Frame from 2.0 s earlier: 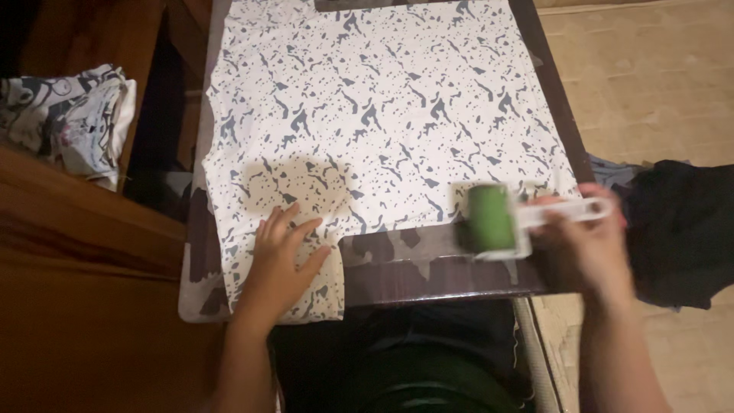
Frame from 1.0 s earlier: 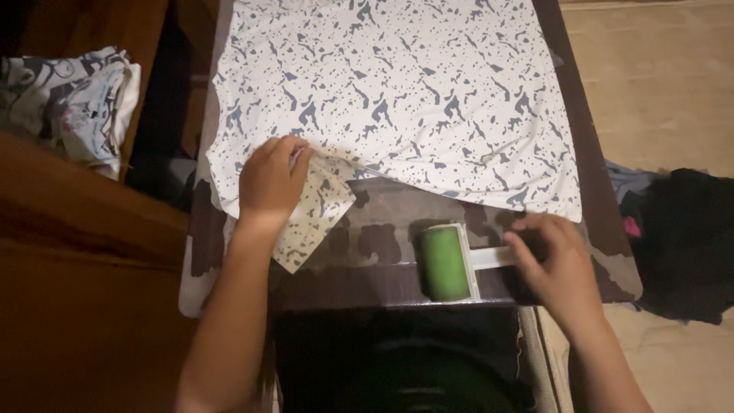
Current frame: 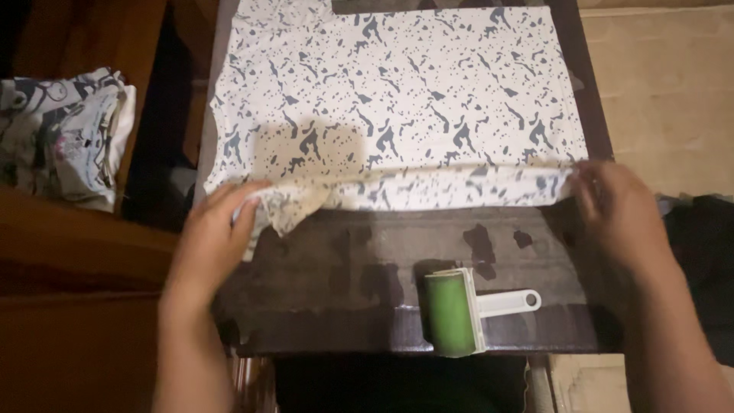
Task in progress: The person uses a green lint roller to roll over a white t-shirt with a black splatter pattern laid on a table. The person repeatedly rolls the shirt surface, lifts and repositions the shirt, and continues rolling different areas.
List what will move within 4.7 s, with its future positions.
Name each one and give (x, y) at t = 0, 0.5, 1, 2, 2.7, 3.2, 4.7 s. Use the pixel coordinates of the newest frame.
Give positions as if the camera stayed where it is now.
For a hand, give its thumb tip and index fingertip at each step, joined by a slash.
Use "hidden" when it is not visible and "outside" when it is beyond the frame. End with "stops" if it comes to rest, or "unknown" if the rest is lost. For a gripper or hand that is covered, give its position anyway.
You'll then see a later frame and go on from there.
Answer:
white t-shirt with black splatter pattern: (396, 120) (399, 102) (403, 102) (403, 143) (410, 142) (412, 144) (414, 155)
left hand: (254, 198)/(264, 181) (289, 154)/(281, 133) (281, 174)/(283, 166) (280, 176)/(280, 164) (251, 142)/(253, 141) (300, 189)/(277, 142) (290, 23)/outside
right hand: (575, 184)/(581, 171) (533, 133)/(543, 110) (518, 164)/(513, 154) (536, 163)/(534, 148) (567, 149)/(575, 143) (550, 155)/(564, 145) (553, 64)/(580, 28)

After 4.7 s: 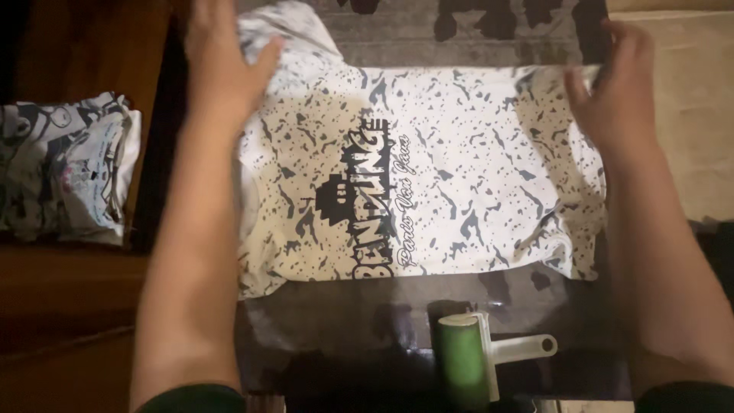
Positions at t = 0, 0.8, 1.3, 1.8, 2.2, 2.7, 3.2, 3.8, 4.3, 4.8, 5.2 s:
green lint roller with white handle: (482, 356) (482, 356) (482, 356) (482, 356) (482, 356) (482, 356) (482, 356) (482, 356) (482, 356) (511, 360) (583, 355)
white t-shirt with black splatter pattern: (419, 172) (412, 159) (415, 143) (416, 130) (425, 126) (415, 137) (422, 106) (417, 127) (417, 151) (415, 158) (422, 171)
left hand: (280, 40)/outside (276, 256)/(260, 238) (284, 201)/(230, 164) (277, 198)/(262, 180) (205, 132)/(197, 122) (261, 214)/(242, 188) (180, 109)/(183, 105) (244, 163)/(241, 163) (217, 254)/(206, 249) (319, 300)/(309, 276) (302, 291)/(296, 282)
right hand: (574, 77)/(606, 38) (583, 232)/(608, 211) (591, 199)/(625, 162) (596, 186)/(608, 173) (661, 142)/(650, 137) (590, 215)/(596, 184) (695, 103)/(693, 99) (603, 161)/(652, 113) (638, 203)/(698, 159) (505, 308)/(501, 280) (555, 292)/(563, 269)

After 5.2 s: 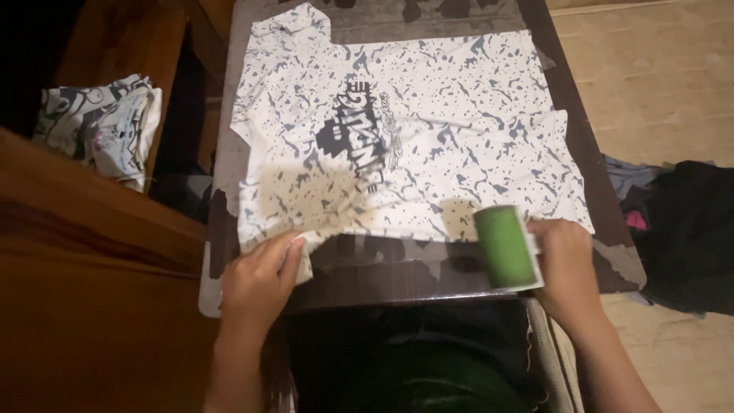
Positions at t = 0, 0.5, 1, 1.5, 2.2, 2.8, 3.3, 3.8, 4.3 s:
green lint roller with white handle: (518, 245) (534, 262) (548, 248) (573, 271) (544, 224) (493, 172) (481, 161) (492, 173) (492, 153)
white t-shirt with black splatter pattern: (401, 140) (400, 148) (407, 140) (409, 158) (408, 162) (412, 170) (408, 170) (412, 178) (415, 181)
left hand: (299, 242)/(295, 236) (329, 297)/(318, 284) (297, 257)/(303, 237) (324, 349)/(325, 335) (307, 256)/(281, 228) (260, 201)/(247, 197) (230, 211)/(203, 198) (234, 222)/(203, 199) (330, 230)/(305, 199)
right hand: (528, 252)/(531, 228) (538, 259)/(537, 232) (561, 241)/(553, 226) (577, 284)/(576, 245) (565, 249)/(570, 221) (514, 214)/(543, 183) (507, 210)/(533, 187) (520, 223)/(542, 211) (516, 202)/(537, 190)

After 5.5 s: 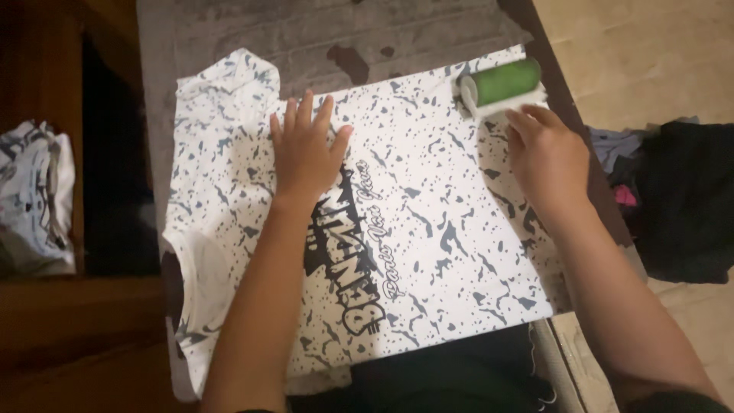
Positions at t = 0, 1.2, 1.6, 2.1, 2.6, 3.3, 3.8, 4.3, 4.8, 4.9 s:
green lint roller with white handle: (505, 94) (519, 104) (513, 101) (520, 113) (503, 53) (532, 150) (518, 88) (546, 186) (500, 89) (513, 112)
left hand: (350, 129)/(328, 98) (297, 58)/(281, 24) (273, 73)/(240, 54) (266, 69)/(228, 58) (358, 106)/(360, 93) (366, 116)/(364, 102) (332, 161)/(308, 130) (325, 165)/(303, 133) stops
right hand: (512, 127)/(509, 114) (518, 147)/(523, 130) (517, 141)/(519, 126) (529, 150)/(527, 135) (508, 87)/(504, 71) (540, 184)/(540, 170) (517, 118)/(521, 111) (557, 226)/(559, 212) (504, 125)/(505, 108) (520, 150)/(519, 132)

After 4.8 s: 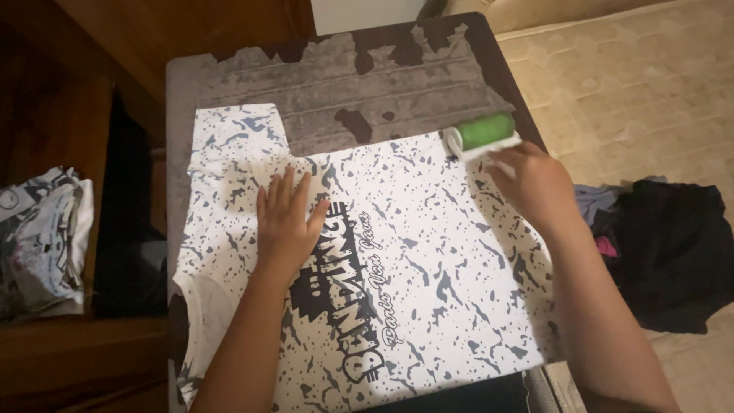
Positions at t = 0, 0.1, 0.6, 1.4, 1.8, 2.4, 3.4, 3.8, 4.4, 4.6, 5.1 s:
green lint roller with white handle: (484, 140) (496, 160) (537, 204) (530, 176) (443, 175) (412, 174) (256, 160) (269, 176) (232, 121) (257, 156) (246, 121)
left hand: (327, 204)/(306, 173) (326, 205)/(306, 174) (327, 205)/(306, 174) (327, 204)/(307, 175) (324, 206)/(306, 178) (239, 193)/(208, 174) (213, 197)/(206, 185) (218, 195)/(204, 186) (223, 191)/(214, 179) (224, 190)/(214, 178) (227, 189)/(208, 177)
right hand: (489, 171)/(489, 157) (504, 193)/(503, 178) (582, 214)/(601, 202) (586, 170)/(599, 159) (489, 155)/(488, 144) (453, 158)/(457, 145) (263, 181)/(275, 163) (281, 207)/(287, 201) (249, 145)/(244, 130) (288, 187)/(271, 173) (271, 150)/(253, 138)

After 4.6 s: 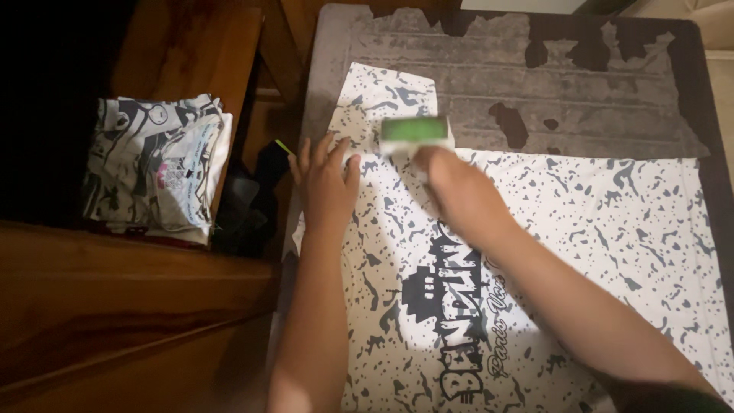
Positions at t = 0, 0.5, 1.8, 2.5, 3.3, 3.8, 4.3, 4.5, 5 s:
green lint roller with white handle: (414, 138) (414, 97) (407, 158) (404, 159) (403, 218) (412, 166) (372, 252) (377, 183) (381, 158)
left hand: (357, 159)/(348, 141) (360, 158)/(342, 139) (346, 157)/(338, 136) (358, 171)/(347, 151) (408, 264)/(398, 236) (417, 200)/(406, 184) (376, 294)/(370, 272) (370, 223)/(367, 198) (376, 198)/(373, 184)
right hand: (432, 180)/(424, 161) (424, 135)/(415, 117) (415, 211)/(404, 192) (413, 207)/(413, 187) (515, 218)/(536, 176) (515, 223)/(532, 181) (514, 227)/(522, 199) (512, 228)/(519, 204) (515, 226)/(517, 203)

